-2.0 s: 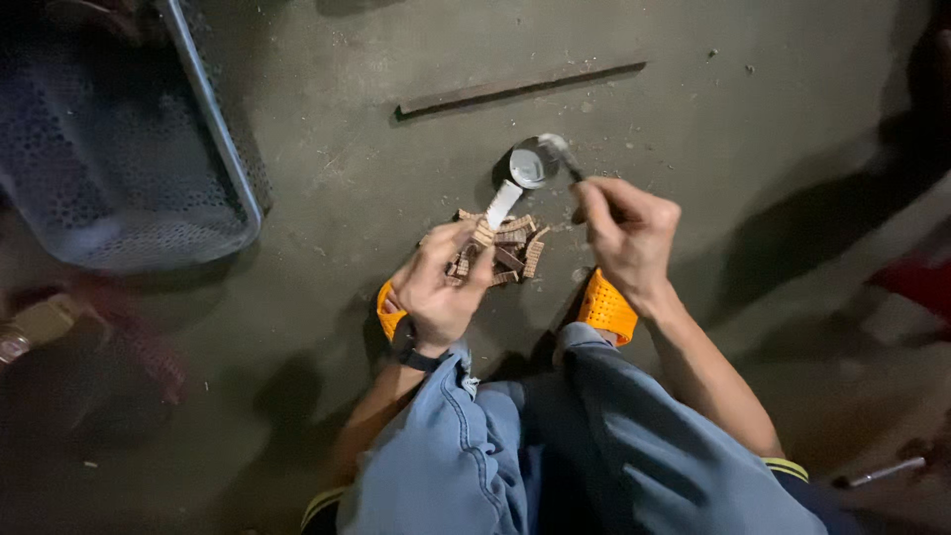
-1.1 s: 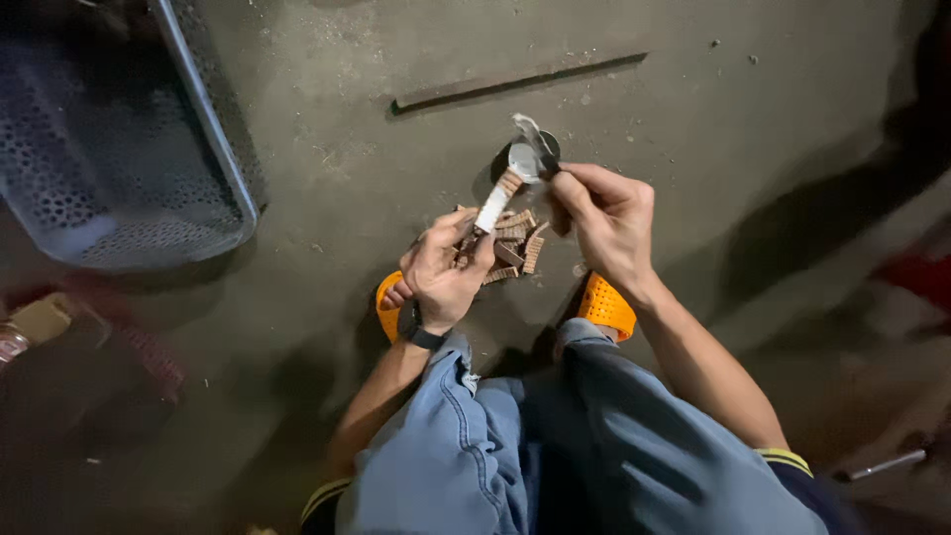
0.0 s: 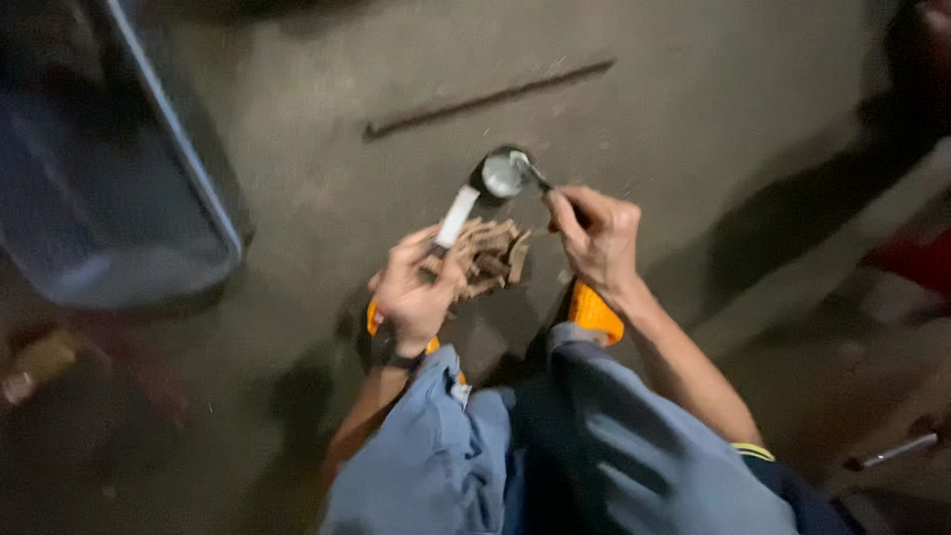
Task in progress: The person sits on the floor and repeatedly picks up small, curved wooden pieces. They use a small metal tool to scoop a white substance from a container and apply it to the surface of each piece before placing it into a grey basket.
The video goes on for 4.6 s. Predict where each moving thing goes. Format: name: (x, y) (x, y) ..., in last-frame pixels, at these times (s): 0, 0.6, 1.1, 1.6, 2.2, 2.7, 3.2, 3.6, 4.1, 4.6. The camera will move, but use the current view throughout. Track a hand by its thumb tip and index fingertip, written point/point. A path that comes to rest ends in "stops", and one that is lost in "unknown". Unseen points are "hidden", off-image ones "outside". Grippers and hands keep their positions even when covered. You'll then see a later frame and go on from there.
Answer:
small metal spatula: (535, 175) (515, 247) (539, 212) (561, 183) (461, 240) (480, 229) (538, 174) (457, 203) (488, 186) (472, 230)
curved ribbed wooden piece: (456, 217) outside hidden hidden hidden hidden hidden hidden hidden hidden
curved ribbed wooden piece: hidden hidden (421, 255) (421, 255) (450, 223) (460, 225) (461, 233) (476, 258) (487, 240) (458, 213)
left hand: (452, 245)/(434, 240) outside (449, 156)/(450, 139) (401, 264)/(396, 252) (448, 258)/(423, 257) (454, 253)/(436, 256) (444, 250)/(432, 233) (453, 249)/(453, 227) (480, 261)/(459, 246) (453, 248)/(432, 246)
right hand: (551, 195)/(546, 210) (527, 257)/(527, 265) (553, 228)/(551, 228) (563, 194)/(567, 184) (481, 252)/(483, 268) (501, 237)/(501, 246) (542, 201)/(536, 207) (470, 234)/(474, 225) (496, 214)/(499, 208) (490, 242)/(498, 259)

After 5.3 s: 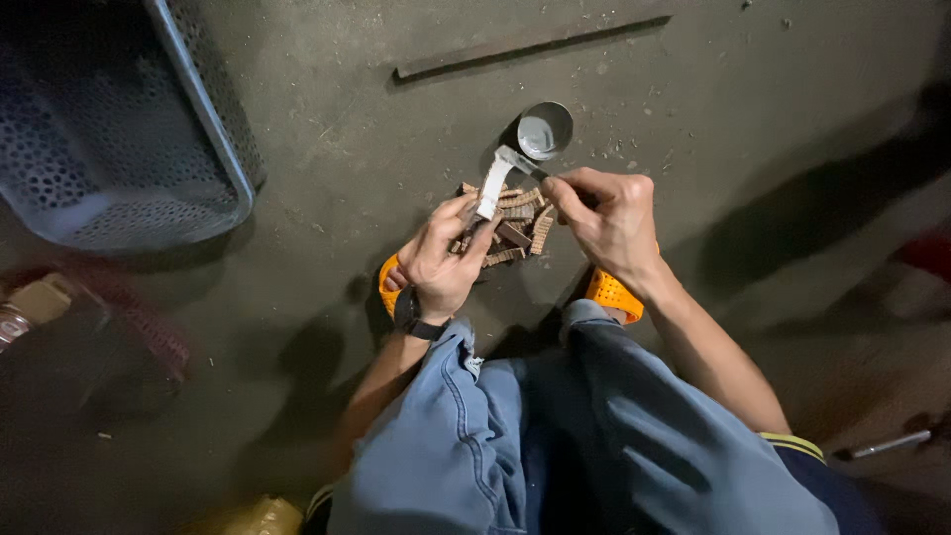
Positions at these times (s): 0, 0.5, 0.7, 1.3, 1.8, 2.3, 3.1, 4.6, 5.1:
small metal spatula: (529, 168) (526, 232) (527, 236) (573, 187) (539, 180) (537, 185) (521, 182) (581, 139) (575, 174)
small round metal cup: (544, 131) (544, 131) (544, 131) (544, 131) (544, 131) (544, 131) (544, 131) (551, 129) (556, 161)
curved ribbed wooden piece: (493, 186) outside outside hidden hidden hidden hidden hidden hidden
curved ribbed wooden piece: (483, 189) (483, 189) (483, 189) (483, 189) (458, 168) (447, 181) (478, 185) (431, 145) (431, 145)
left hand: (495, 217)/(476, 213) (648, 21)/outside outside (446, 159)/(423, 167) (451, 190)/(448, 187) (443, 200)/(431, 183) (479, 222)/(458, 226) (548, 156)/(536, 95) (546, 187)/(550, 134)
right hand: (549, 179)/(548, 193) (537, 249)/(535, 257) (539, 246)/(537, 253) (581, 204)/(582, 188) (558, 188)/(557, 178) (555, 195)/(554, 189) (543, 203)/(547, 220) (607, 148)/(608, 148) (586, 178)/(587, 179)

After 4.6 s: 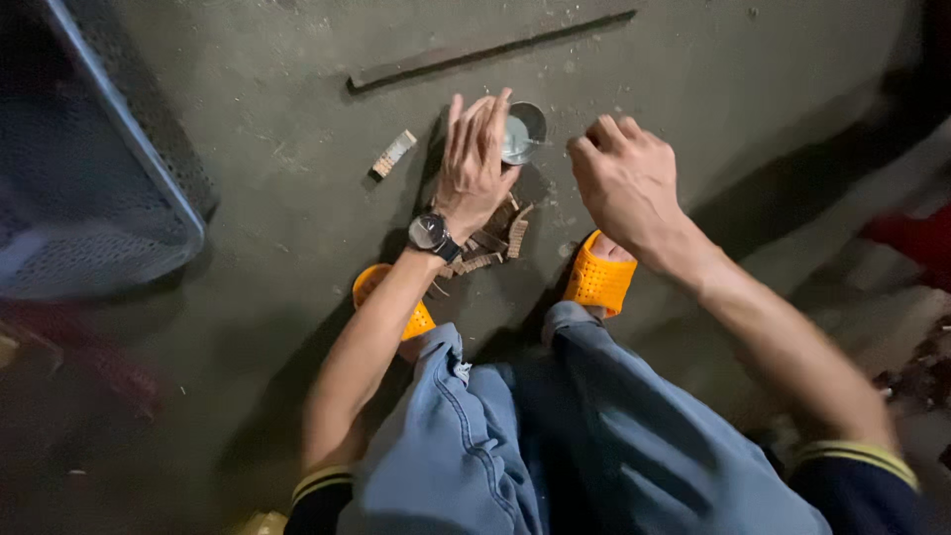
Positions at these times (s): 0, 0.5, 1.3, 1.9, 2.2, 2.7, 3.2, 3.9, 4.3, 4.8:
small metal spatula: (553, 144) (549, 179) (538, 163) (553, 182) (516, 221) (510, 221) (520, 184) (510, 221) (523, 211) (537, 173)
small round metal cup: (520, 132) (528, 167) (505, 156) stops
curved ribbed wooden piece: (394, 153) (394, 153) (394, 153) (405, 189) (464, 206) (473, 199) (488, 212) outside outside hidden
left hand: (519, 158)/(503, 100) (519, 192)/(520, 142) (391, 203)/(370, 177) (405, 213)/(392, 214) (474, 243)/(447, 250) (484, 232)/(461, 248) (493, 244)/(475, 250) outside outside (412, 209)/(412, 193)
right hand: (580, 153)/(581, 152) (560, 184)/(561, 184) (553, 177)/(566, 177) (568, 198)/(561, 194) (536, 232)/(528, 242) (541, 232)/(537, 235) (548, 197)/(541, 211) (523, 232)/(526, 226) (535, 217)/(537, 213) (549, 184)/(554, 175)

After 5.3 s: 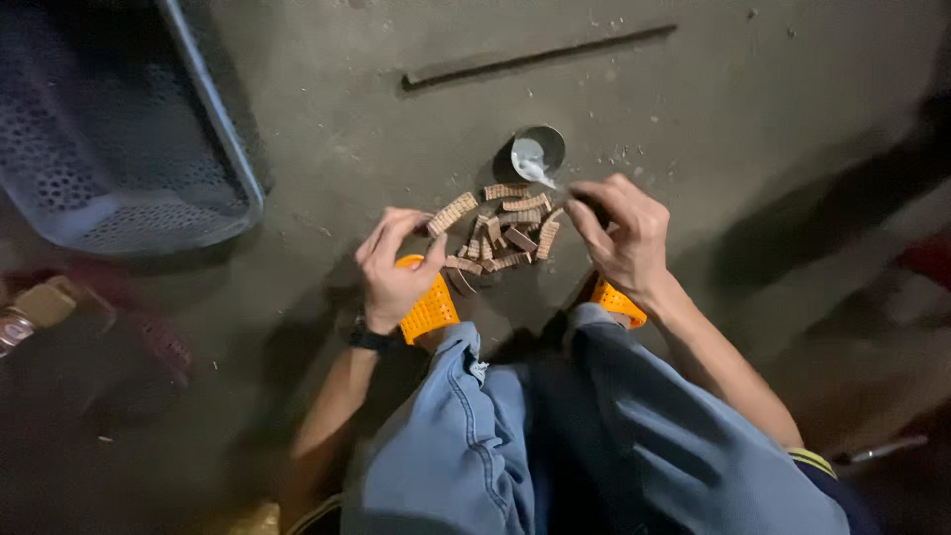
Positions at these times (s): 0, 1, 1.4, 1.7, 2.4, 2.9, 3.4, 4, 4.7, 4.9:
small metal spatula: (554, 186) (541, 194) (587, 153) (560, 192) (532, 165) (548, 196) (538, 206) (601, 152) (562, 231) (556, 228)
curved ribbed wooden piece: (452, 213) (510, 191) (511, 199) (495, 186) (526, 231) (514, 187) (514, 187) (508, 187) outside hidden
left hand: (443, 233)/(433, 218) (512, 225)/(493, 228) (502, 230)/(487, 217) (483, 222)/(469, 207) (516, 221)/(517, 188) (516, 220)/(493, 217) (513, 218)/(495, 224) (503, 221)/(488, 208) outside outside
right hand: (568, 200)/(568, 196) (565, 206)/(561, 216) (604, 178)/(594, 190) (586, 203)/(580, 202) (540, 199)/(543, 189) (560, 205)/(559, 221) (569, 216)/(570, 228) (611, 181)/(603, 192) (563, 242)/(555, 234) (573, 235)/(568, 236)

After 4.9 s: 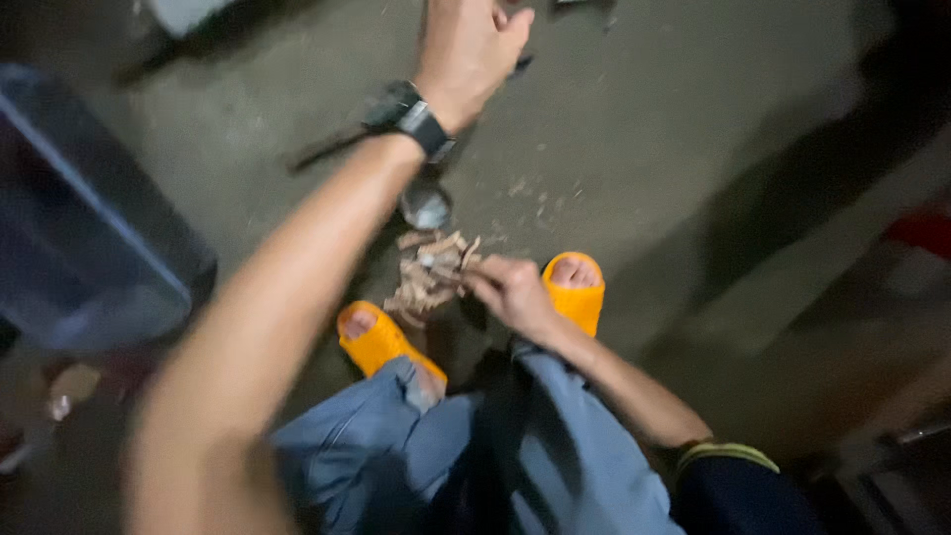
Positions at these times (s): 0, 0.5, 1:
small metal spatula: (450, 273) (440, 230) (426, 234)
left hand: (526, 17)/(510, 24) (384, 273)/(383, 259) (388, 282)/(389, 268)
right hand: (468, 278)/(465, 279) (453, 243)/(452, 231) (438, 245)/(438, 237)

